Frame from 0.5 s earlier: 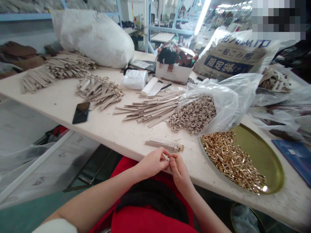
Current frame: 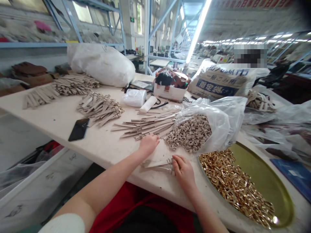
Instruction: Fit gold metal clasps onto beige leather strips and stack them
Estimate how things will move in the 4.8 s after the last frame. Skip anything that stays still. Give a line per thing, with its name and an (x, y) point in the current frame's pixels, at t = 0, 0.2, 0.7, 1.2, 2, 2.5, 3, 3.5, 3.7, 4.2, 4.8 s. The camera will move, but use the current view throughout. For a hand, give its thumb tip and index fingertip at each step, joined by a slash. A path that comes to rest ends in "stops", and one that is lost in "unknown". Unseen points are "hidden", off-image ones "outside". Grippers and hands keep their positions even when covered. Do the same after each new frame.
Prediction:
beige leather strip: hidden (157, 139) (154, 198) (156, 194) (159, 179) (150, 155) (142, 170) (155, 195) (157, 197) (159, 186) (158, 196)
small beige leather loop: hidden hidden hidden (190, 152) (179, 170) (175, 176) (171, 179) (187, 182) (177, 180) hidden hidden
left hand: (160, 143)/(158, 143) (154, 141)/(153, 141) (168, 189)/(169, 192) (169, 179)/(172, 180) (160, 166)/(162, 159) (157, 155)/(157, 153) (168, 177)/(168, 178) (167, 185)/(177, 187) (174, 187)/(174, 174) (170, 177)/(167, 182) (169, 188)/(168, 193)
right hand: (174, 161)/(172, 157) (174, 161)/(173, 157) (177, 167)/(175, 170) (191, 152)/(193, 154) (179, 168)/(179, 169) (176, 176)/(176, 173) (173, 181)/(171, 174) (190, 181)/(187, 177) (177, 184)/(175, 181) (187, 153)/(186, 153) (215, 162)/(216, 165)

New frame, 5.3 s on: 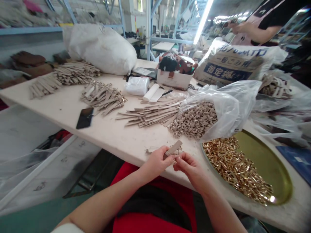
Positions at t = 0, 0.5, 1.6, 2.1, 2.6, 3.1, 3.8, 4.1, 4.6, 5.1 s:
beige leather strip: (160, 159) (158, 165) (163, 173) (164, 169) (164, 161) (161, 164) (162, 166) (164, 166) (156, 170) (165, 180)
gold metal clasp: (175, 162) (180, 155) (172, 171) (170, 166) hidden hidden (168, 168) (169, 163) (164, 167) (182, 175)
small beige leather loop: hidden hidden hidden hidden (188, 134) (178, 155) (173, 163) (174, 167) (170, 170) hidden
left hand: (175, 156)/(173, 157) (167, 160)/(168, 167) (173, 169)/(171, 173) (176, 171)/(169, 174) (174, 156)/(174, 157) (172, 159)/(171, 163) (169, 169)/(172, 165) (170, 167)/(170, 162) (168, 170)/(166, 166) (172, 187)/(166, 179)
right hand: (177, 159)/(177, 163) (183, 156)/(182, 153) (176, 165)/(175, 170) (175, 170)/(176, 171) (189, 135)/(189, 136) (179, 156)/(179, 155) (175, 164)/(174, 163) (184, 159)/(176, 164) (171, 171)/(166, 170) (176, 176)/(172, 174)

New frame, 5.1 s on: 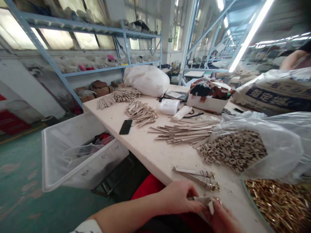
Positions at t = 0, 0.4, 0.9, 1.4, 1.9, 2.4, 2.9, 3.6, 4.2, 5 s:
beige leather strip: (195, 200) (196, 195) (197, 197) (200, 206) (199, 199) (200, 198) (200, 200) (199, 198) (198, 201) (197, 177)
gold metal clasp: (217, 201) (218, 200) (215, 204) (216, 214) (215, 208) hidden hidden (218, 208) (215, 210) (218, 186)
left hand: (205, 209)/(197, 200) (206, 205)/(202, 199) (204, 202)/(203, 203) (205, 209)/(206, 210) (208, 206)/(203, 206) (206, 201)/(203, 201) (205, 203)/(198, 210) (203, 203)/(196, 206) (201, 205)/(193, 206) (206, 182)/(197, 182)
right hand: (209, 200)/(204, 198) (207, 195)/(208, 195) (204, 200)/(204, 201) (205, 209)/(205, 210) (203, 202)/(204, 204) (210, 200)/(207, 200) (212, 203)/(209, 201) (211, 204)/(207, 201) (208, 209)/(205, 204) (211, 184)/(209, 186)

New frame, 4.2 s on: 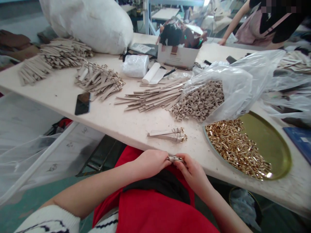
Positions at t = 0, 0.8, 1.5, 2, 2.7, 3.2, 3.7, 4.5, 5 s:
beige leather strip: (168, 159) (168, 139) (165, 127) stops
beige leather strip: hidden hidden (166, 104) (175, 153) (166, 151) (168, 146) (166, 154) (169, 147) (169, 150)
gold metal clasp: (182, 160) (184, 141) hidden hidden hidden hidden hidden hidden hidden
small beige leather loop: hidden hidden hidden hidden (185, 117) (187, 132) (185, 146) hidden hidden
left hand: (171, 161)/(165, 163) (175, 141)/(168, 143) (165, 108)/(164, 107) (171, 165)/(170, 160) (175, 143)/(179, 140) (175, 141)/(176, 147) (171, 154)/(170, 161) (177, 147)/(176, 146) (176, 150)/(176, 153)
right hand: (177, 161)/(175, 158) (179, 141)/(178, 143) (177, 133)/(178, 125) (185, 141)/(182, 145) (187, 119)/(185, 118) (190, 133)/(186, 128) (187, 147)/(179, 143) (187, 144)/(184, 144) (209, 127)/(211, 127)

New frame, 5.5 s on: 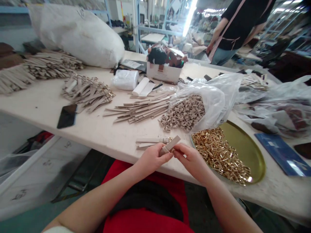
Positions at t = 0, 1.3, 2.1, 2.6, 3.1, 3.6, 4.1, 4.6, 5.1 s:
beige leather strip: (161, 153) (153, 164) (154, 165) (155, 168) (156, 168) (158, 167) (158, 163) (153, 160) (155, 156)
gold metal clasp: (173, 151) (169, 153) (160, 161) (161, 168) (164, 170) (162, 164) (163, 160) hidden hidden
small beige leather loop: hidden hidden hidden hidden hidden hidden hidden (172, 140) (172, 149)
left hand: (171, 155)/(169, 154) (160, 163)/(160, 170) (159, 167)/(160, 168) (162, 167)/(159, 172) (163, 168)/(160, 175) (168, 167)/(161, 172) (166, 165)/(162, 169) (162, 159)/(162, 161) (165, 153)/(165, 155)
right hand: (175, 152)/(172, 151) (173, 155)/(173, 151) (163, 162)/(163, 160) (167, 163)/(166, 167) (167, 167)/(165, 169) (166, 166)/(169, 169) (167, 163)/(168, 165) (174, 139)/(176, 142) (173, 150)/(174, 150)

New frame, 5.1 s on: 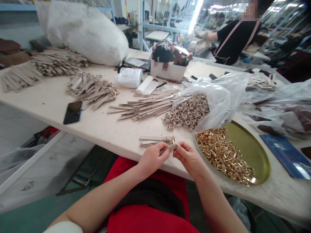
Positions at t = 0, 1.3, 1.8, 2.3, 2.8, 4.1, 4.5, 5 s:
beige leather strip: (159, 153) (159, 163) (161, 163) (162, 169) (162, 172) (162, 160) (154, 138) (153, 137)
gold metal clasp: hidden (161, 160) (168, 163) (174, 167) (174, 172) hidden hidden hidden
small beige leather loop: (176, 146) (168, 166) hidden hidden hidden hidden hidden hidden
left hand: (169, 150)/(169, 152) (166, 165)/(165, 160) (167, 167)/(164, 166) (167, 175)/(167, 170) (164, 175)/(167, 171) (164, 161)/(163, 164) (155, 124)/(154, 123) (147, 117)/(145, 115)
right hand: (177, 147)/(177, 148) (170, 160)/(167, 163) (171, 162)/(171, 163) (168, 167)/(171, 166) (166, 172)/(170, 172) (170, 160)/(169, 159) (165, 140)/(165, 134) (167, 140)/(168, 133)

